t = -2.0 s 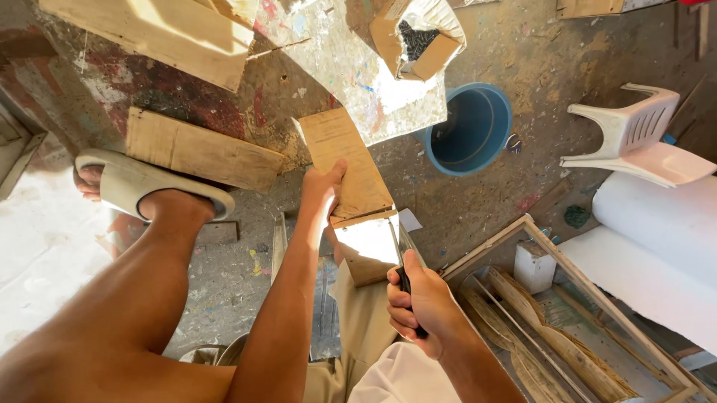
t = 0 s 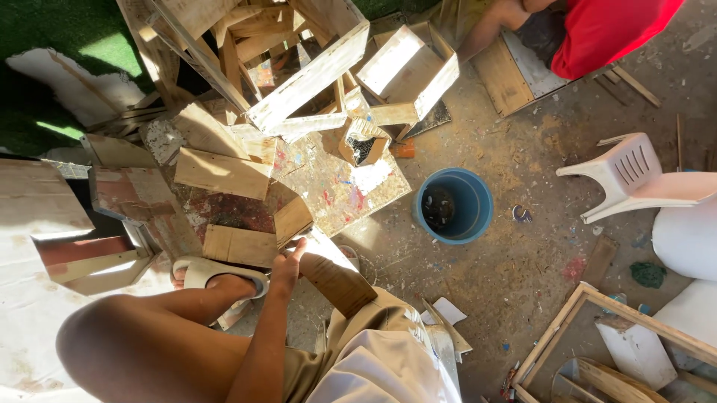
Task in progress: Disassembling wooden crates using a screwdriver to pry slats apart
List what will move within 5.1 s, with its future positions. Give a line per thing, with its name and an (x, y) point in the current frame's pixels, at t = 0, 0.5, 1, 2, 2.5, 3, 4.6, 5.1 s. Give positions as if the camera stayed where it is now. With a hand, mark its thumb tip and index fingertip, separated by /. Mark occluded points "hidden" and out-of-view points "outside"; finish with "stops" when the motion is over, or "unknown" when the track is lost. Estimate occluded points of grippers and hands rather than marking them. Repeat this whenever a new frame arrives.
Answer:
black-handled screwdriver: hidden hidden (345, 318) (385, 292) (352, 315) (357, 362) (398, 297) (394, 297)
L-shaped pair of joined wooden slats: (317, 255) (316, 254) (316, 248) (309, 242) stops
left hand: (306, 238)/(291, 257) (304, 238)/(291, 257) (306, 235)/(285, 247) (276, 223)/(257, 236) (394, 320)/(408, 294) (361, 302)/(376, 293) outside unknown

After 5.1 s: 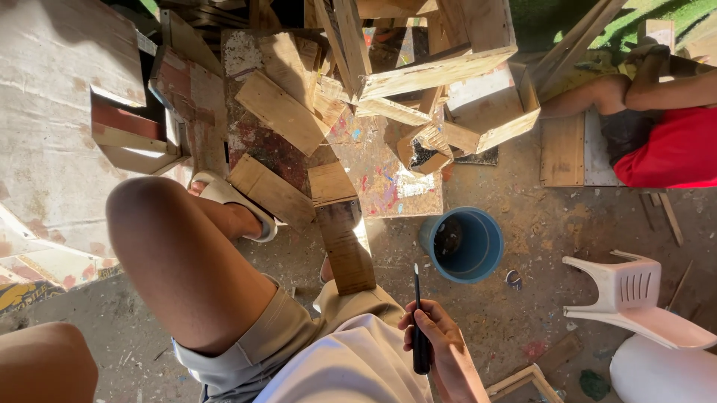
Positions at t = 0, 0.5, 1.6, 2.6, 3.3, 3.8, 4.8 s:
black-handled screwdriver: (420, 320) (420, 311) (397, 300) (381, 189) (381, 197) (366, 201) (380, 194)
right hand: (419, 312)/(408, 310) (442, 299)/(434, 301) (406, 311)/(409, 328) (388, 206)/(385, 226) (386, 206)/(386, 228) (371, 210)/(374, 230) (374, 205)/(378, 226)

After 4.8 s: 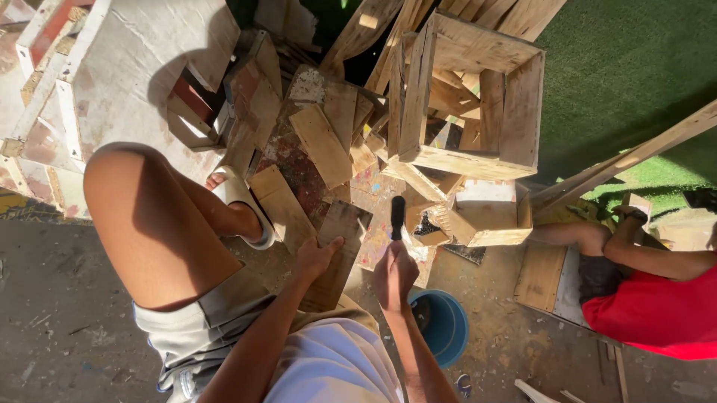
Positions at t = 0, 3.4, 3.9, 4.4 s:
black-handled screwdriver: (397, 232) hidden hidden (525, 380)
L-shaped pair of joined wooden slats: (338, 246) outside (307, 391) (329, 302)
left hand: (342, 234)/(321, 239) (287, 329)/(218, 384) (289, 265)/(270, 312) (397, 241)/(359, 245)

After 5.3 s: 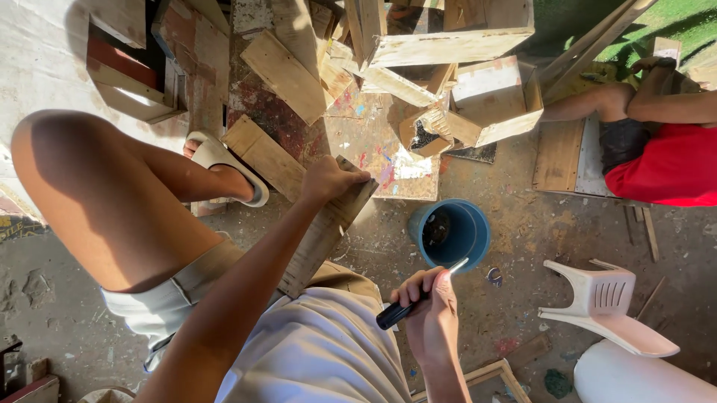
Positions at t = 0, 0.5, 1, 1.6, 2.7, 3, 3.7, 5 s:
black-handled screwdriver: (421, 294) (416, 311) (426, 295) (430, 279) (418, 287) (411, 282) (417, 241) (397, 200)
L-shaped pair of joined wooden slats: (330, 224) (341, 219) (343, 205) (336, 202) (334, 212) (339, 206) (343, 194) (350, 206)
left hand: (371, 175)/(341, 184) (381, 180)/(350, 178) (380, 164)/(346, 165) (365, 164)/(334, 165) (365, 181)/(334, 174) (372, 162)/(340, 167) (368, 150)/(341, 153) (364, 169)/(337, 167)
right hand: (449, 272)/(425, 292) (474, 275)/(434, 318) (474, 259)/(442, 302) (474, 243)/(445, 287) (464, 259)/(430, 297) (441, 259)/(418, 288) (413, 234)/(409, 228) (400, 204)/(396, 190)

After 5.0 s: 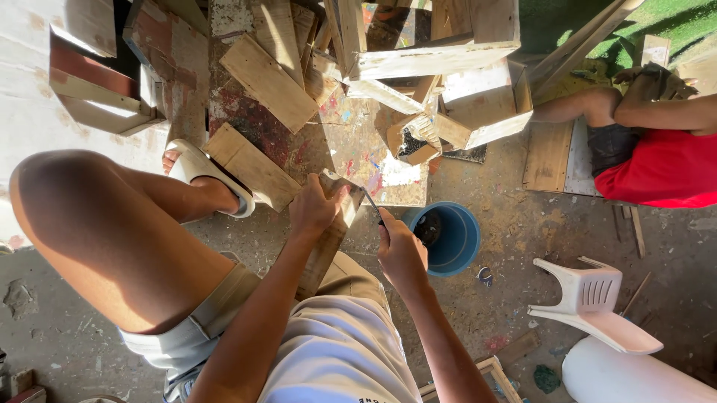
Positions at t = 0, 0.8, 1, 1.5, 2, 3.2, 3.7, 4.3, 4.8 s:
black-handled screwdriver: (381, 221) (377, 210) (382, 212) (389, 222) (392, 233) (363, 254) (362, 251) (372, 262) (371, 275)
L-shaped pair of joined wooden slats: (334, 224) (337, 229) (344, 229) (349, 230) (348, 224) (333, 219) (335, 216) (343, 221) (340, 220)
left hand: (347, 187)/(321, 184) (350, 194)/(323, 188) (355, 197)/(330, 191) (361, 204)/(338, 198) (364, 214)/(345, 209) (345, 238)/(320, 242) (345, 232)/(321, 236) (351, 243)/(334, 242) (353, 242)/(331, 241)
right hand: (383, 226)/(380, 209) (386, 230)/(382, 211) (393, 233)/(389, 214) (397, 236)/(396, 224) (401, 237)/(397, 245) (365, 261)/(368, 274) (363, 254)/(356, 265) (370, 262)/(368, 275) (371, 275)/(367, 276)

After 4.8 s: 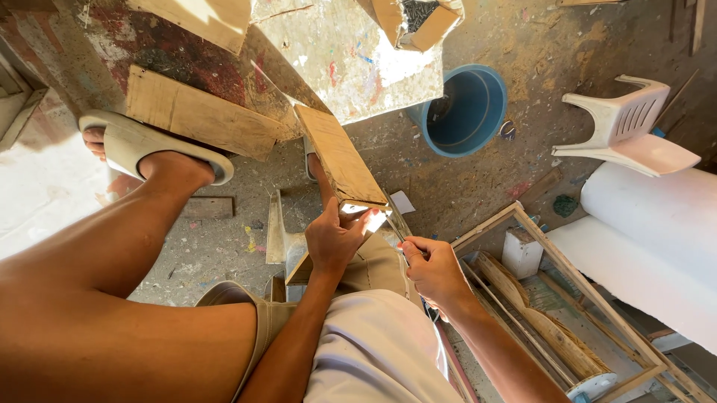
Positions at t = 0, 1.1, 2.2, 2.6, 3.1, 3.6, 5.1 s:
black-handled screwdriver: (406, 243) (400, 253) (378, 242) (374, 260) (392, 266) (396, 268) (401, 285)
L-shaped pair of joined wooden slats: (348, 186) (346, 183) (336, 172) (329, 173) (344, 177) (347, 181) (353, 209)
left hand: (374, 213)/(345, 217) (371, 206)/(339, 217) (351, 202)/(326, 213) (336, 204)/(319, 211) (360, 211)/(327, 228) (363, 212)/(335, 229) (347, 209)/(340, 239)
right hand: (407, 246)/(400, 243) (389, 248)/(402, 264) (381, 240)/(378, 262) (363, 237)/(362, 255) (397, 235)/(374, 250) (401, 238)/(374, 255) (406, 269)/(385, 270)

